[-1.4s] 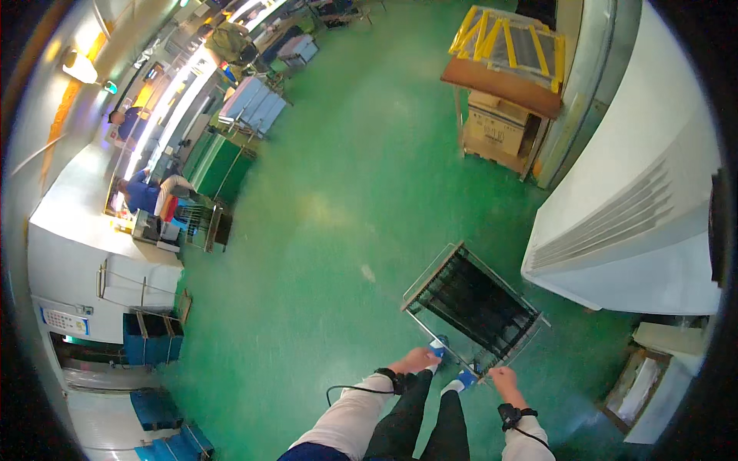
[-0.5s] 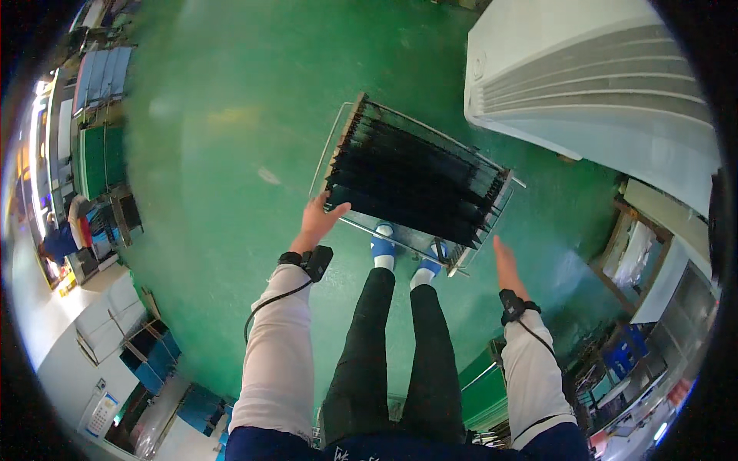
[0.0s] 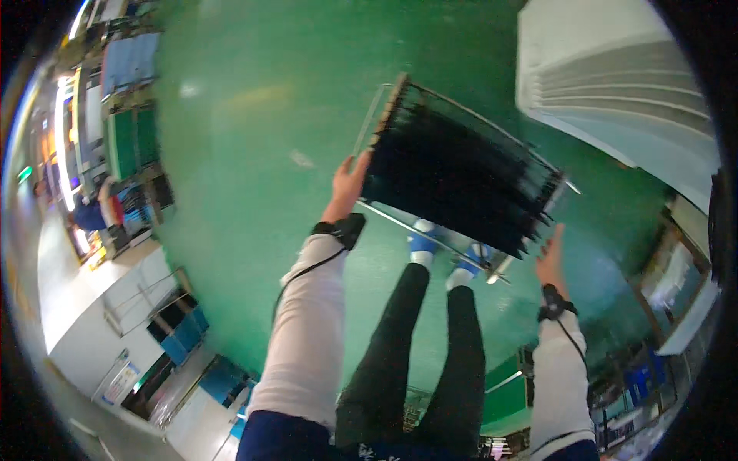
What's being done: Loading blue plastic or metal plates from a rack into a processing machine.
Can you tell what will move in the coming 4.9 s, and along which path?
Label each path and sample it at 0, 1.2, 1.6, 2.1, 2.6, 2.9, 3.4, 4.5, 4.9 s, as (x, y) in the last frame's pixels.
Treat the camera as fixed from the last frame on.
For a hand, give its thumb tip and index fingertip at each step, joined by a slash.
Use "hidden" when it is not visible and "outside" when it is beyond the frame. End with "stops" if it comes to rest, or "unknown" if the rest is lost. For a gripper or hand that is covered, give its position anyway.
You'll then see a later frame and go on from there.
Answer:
metal rack of dark blue plates: (459, 179) (576, 248) (555, 340) (493, 415) (451, 367) (434, 349) (457, 342) (449, 303) (440, 289)
left hand: (364, 156)/(351, 158) (520, 178)/(511, 196) (510, 287)/(498, 300) (468, 372)/(456, 382) (368, 351)/(374, 359) (339, 364)/(344, 371) (360, 350)/(365, 358) (353, 309)/(358, 318) (341, 299)/(348, 306)
right hand: (560, 229)/(554, 233) (631, 328)/(634, 315) (598, 371)/(607, 353) (563, 387)/(567, 371) (531, 382)/(525, 376) (518, 315)/(511, 319) (545, 313)/(534, 322) (539, 287)/(528, 294) (527, 259)/(521, 262)

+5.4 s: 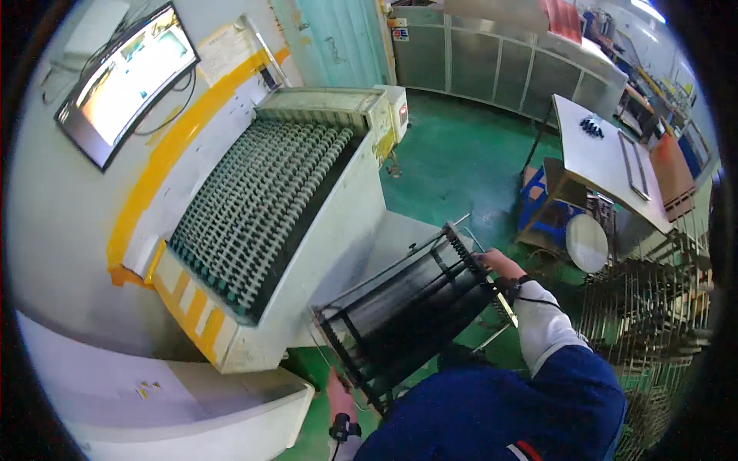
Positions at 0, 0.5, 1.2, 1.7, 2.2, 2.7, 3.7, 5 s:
metal rack of dark blue plates: (409, 317) (411, 333) (411, 322) (423, 314) (435, 308) (431, 308) (424, 299) (421, 305)
left hand: (332, 368)/(340, 374) (351, 399)/(359, 407) (362, 387)/(365, 386) (378, 384)/(374, 384) (403, 400)/(404, 400) (408, 390)/(414, 388) (422, 367)/(424, 371) (412, 415)/(414, 415)
right hand: (475, 255)/(482, 262) (450, 254)/(460, 263) (487, 280)/(496, 270) (504, 314)/(515, 299) (522, 308)/(530, 297) (524, 314)/(529, 314) (523, 304)/(524, 301) (451, 317)/(442, 309)

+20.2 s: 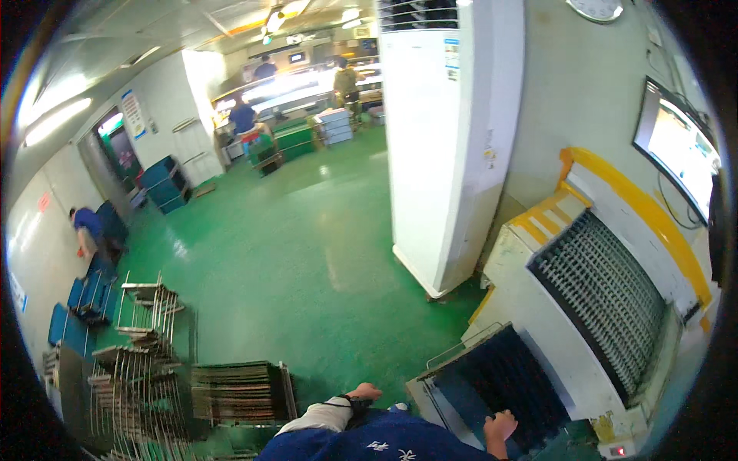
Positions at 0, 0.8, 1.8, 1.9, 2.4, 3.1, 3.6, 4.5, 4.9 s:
left hand: (382, 394)/(376, 397) (371, 394)/(371, 390) (373, 389)/(373, 392) (374, 389)/(373, 392) (371, 388)/(369, 390) (367, 387)/(366, 388) (364, 394)/(365, 389) (369, 393)/(369, 391) (375, 388)/(376, 386)

